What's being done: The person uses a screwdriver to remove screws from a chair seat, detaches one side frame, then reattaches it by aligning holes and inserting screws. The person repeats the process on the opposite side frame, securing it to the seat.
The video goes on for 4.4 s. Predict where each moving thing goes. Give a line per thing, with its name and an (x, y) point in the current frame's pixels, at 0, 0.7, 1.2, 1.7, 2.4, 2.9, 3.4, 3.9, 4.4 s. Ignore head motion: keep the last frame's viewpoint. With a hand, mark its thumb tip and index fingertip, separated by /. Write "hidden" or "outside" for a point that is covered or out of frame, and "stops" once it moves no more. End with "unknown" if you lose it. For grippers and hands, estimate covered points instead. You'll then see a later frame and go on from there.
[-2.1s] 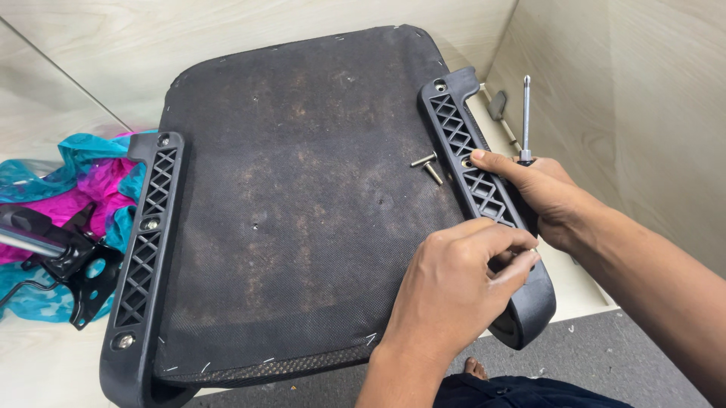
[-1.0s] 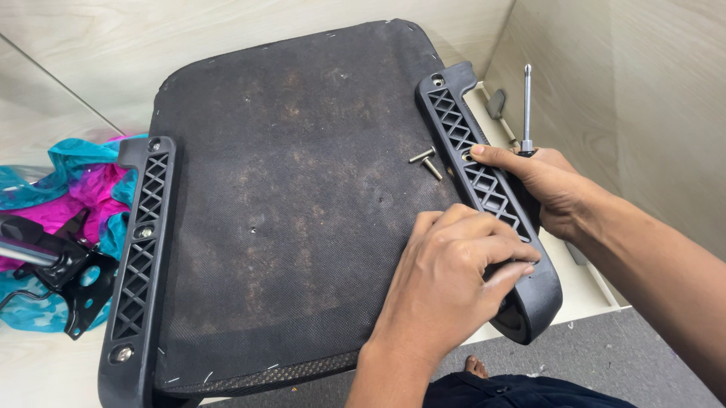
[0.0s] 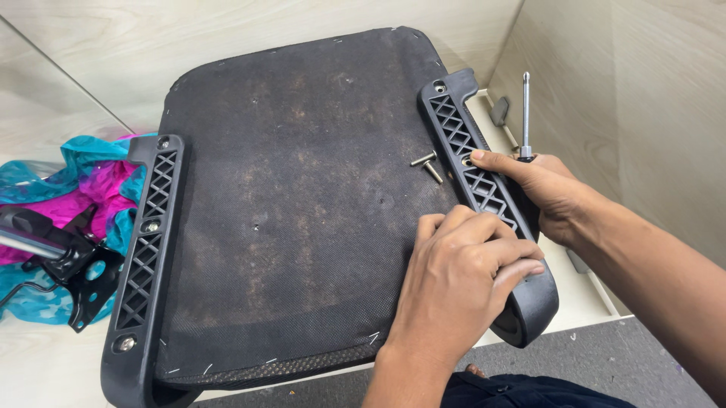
metal bolt: hidden hidden hidden (536, 261) (538, 260) (532, 262) (526, 263) (516, 272) (516, 272)
left hand: (539, 269)/(532, 256) (549, 281)/(544, 266) (545, 272)/(547, 255) (557, 273)/(533, 263) (548, 274)/(537, 262) (549, 270)/(527, 258) (553, 275)/(521, 257) (553, 282)/(517, 263) (551, 282)/(519, 254)

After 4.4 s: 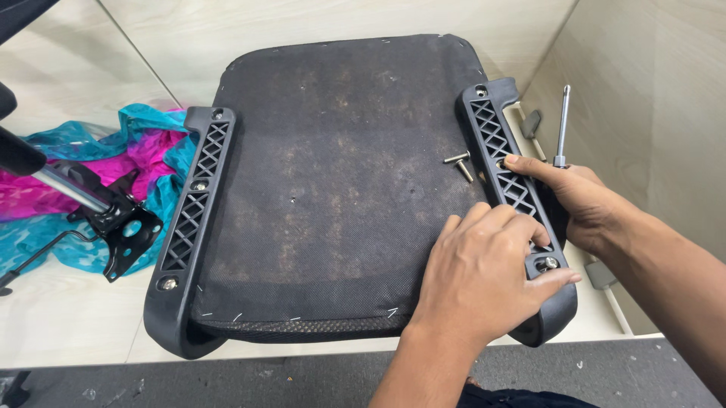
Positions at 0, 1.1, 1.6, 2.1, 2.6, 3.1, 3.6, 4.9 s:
screwdriver with black handle: (559, 161) (555, 164) (553, 162) (524, 142) (508, 138) (507, 142) stops
black plastic lattice armrest frame: (515, 192) (510, 194) (510, 196) (506, 198) (497, 195) (495, 193) (491, 191) (501, 206)
left hand: (569, 278)/(540, 250) (560, 272)/(553, 262) (466, 160)/(455, 141) (489, 140)/(466, 103) (478, 149)/(459, 112) (472, 146)/(456, 112) (467, 149)/(458, 124) (439, 114)/(435, 114)
right hand: (512, 164)/(511, 178) (510, 163)/(505, 183) (508, 167)/(502, 180) (504, 146)/(489, 171) (490, 143)/(480, 172) (489, 144)/(480, 172) stops

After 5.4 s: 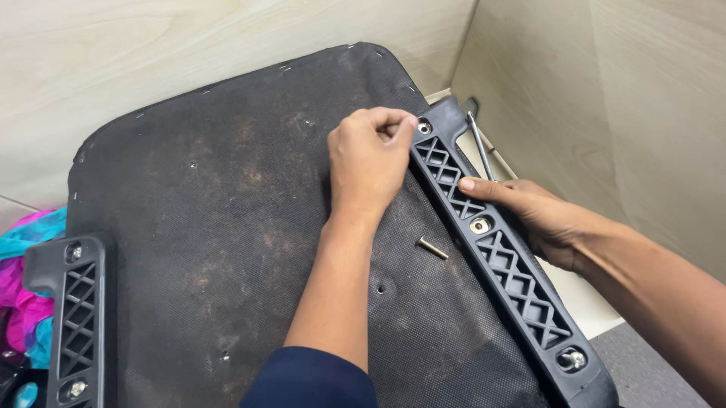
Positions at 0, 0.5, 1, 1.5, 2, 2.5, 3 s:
metal bolt: hidden (377, 139) (397, 123) (427, 122) hidden hidden hidden
left hand: (406, 118)/(406, 120) (376, 135)/(365, 130) (397, 110)/(395, 104) (430, 108)/(429, 100) (440, 107)/(438, 102) (438, 112)/(436, 103) (444, 107)/(440, 105)

